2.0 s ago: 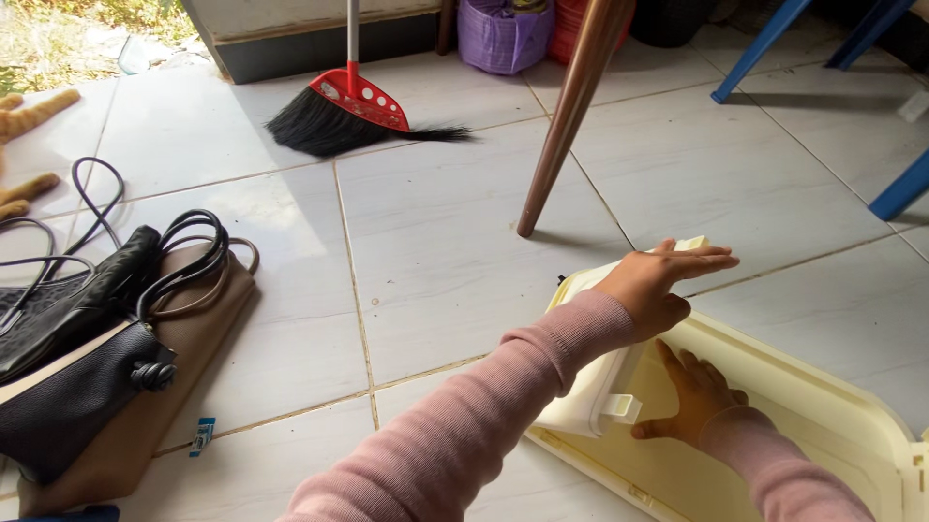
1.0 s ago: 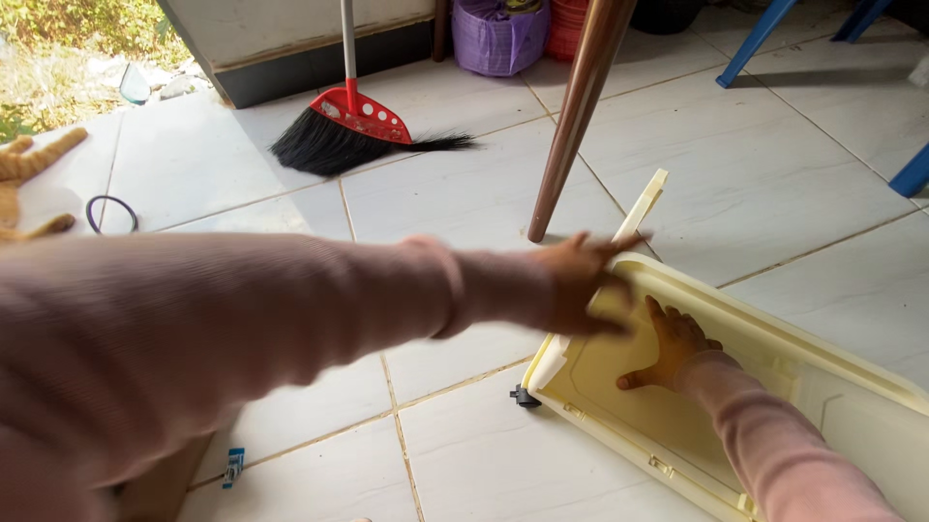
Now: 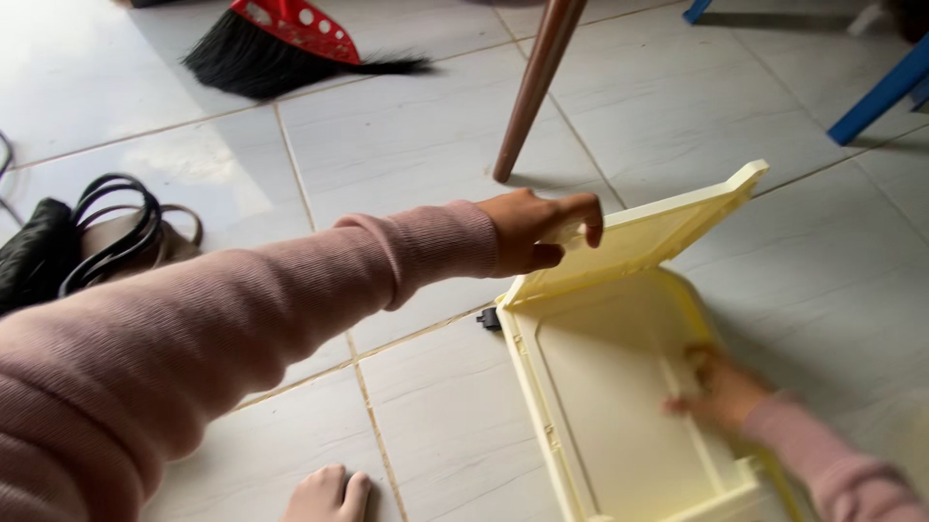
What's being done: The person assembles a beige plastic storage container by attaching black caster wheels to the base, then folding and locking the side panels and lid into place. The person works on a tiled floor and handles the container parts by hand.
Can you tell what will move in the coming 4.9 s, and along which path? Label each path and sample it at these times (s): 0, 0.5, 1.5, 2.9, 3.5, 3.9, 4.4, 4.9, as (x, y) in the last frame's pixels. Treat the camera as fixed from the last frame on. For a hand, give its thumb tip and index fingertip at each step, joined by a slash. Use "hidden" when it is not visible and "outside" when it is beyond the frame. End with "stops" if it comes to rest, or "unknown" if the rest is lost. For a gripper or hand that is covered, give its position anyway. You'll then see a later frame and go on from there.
beige foldable plastic storage container: (627, 391) (654, 427) (654, 415) (670, 380) (684, 388) (568, 335) (546, 317) (546, 311)
left hand: (560, 255)/(594, 234) (605, 243)/(634, 235) (598, 496)/(592, 445) (706, 215)/(605, 177) (676, 273)/(681, 213) (671, 217)/(736, 203) (730, 233)/(748, 218) (731, 223)/(743, 208)
right hand: (659, 405)/(685, 347) outside/(738, 462) (702, 497)/(727, 460) (627, 358)/(645, 372) (770, 181)/(797, 155) (822, 256)/(863, 234) (846, 333)/(825, 332) (843, 335)/(818, 329)

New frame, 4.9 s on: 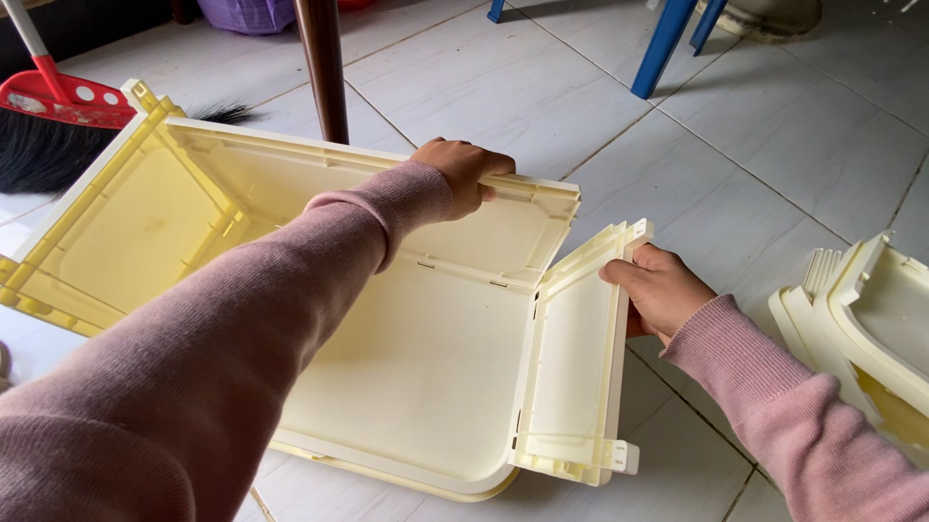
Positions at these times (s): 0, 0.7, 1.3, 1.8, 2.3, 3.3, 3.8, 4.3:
beige foldable plastic storage container: (356, 326) (376, 302) (356, 317) (347, 330) (350, 329) (369, 308) (374, 293) (380, 292)
left hand: (497, 196)/(507, 180) (486, 204)/(491, 191) (509, 218)/(500, 208) (502, 218)/(499, 209) (500, 216)/(498, 209) (531, 207)/(534, 201) (555, 227)/(553, 199) (571, 229)/(566, 201)
right hand: (606, 268)/(597, 268) (601, 266)/(589, 261) (575, 257)/(565, 274) (578, 250)/(576, 280) (577, 254)/(579, 282) (675, 170)/(637, 167) (684, 145)/(654, 136) (675, 160)/(629, 152)

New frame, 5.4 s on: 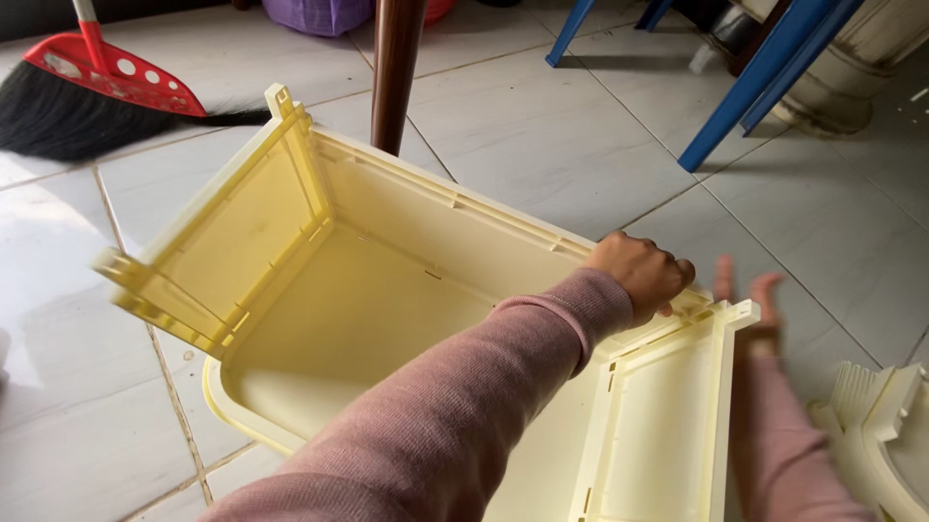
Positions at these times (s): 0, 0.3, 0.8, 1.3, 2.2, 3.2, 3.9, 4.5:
beige foldable plastic storage container: (428, 341) (440, 334) (435, 352) (439, 345) (439, 345) (482, 350) (470, 428) (496, 424)
left hand: (671, 311)/(667, 285) (677, 319)/(679, 284) (679, 326)/(685, 288) (683, 330)/(682, 298) (695, 324)/(689, 305) (347, 185)/(290, 86) (447, 255)/(450, 249) (476, 259)/(495, 244)
right hand: (789, 275)/(715, 281) (763, 255)/(724, 261) (776, 269)/(714, 262) (782, 273)/(711, 270) (800, 310)/(735, 290) (676, 331)/(672, 298) (583, 341)/(623, 281) (576, 272)/(599, 273)

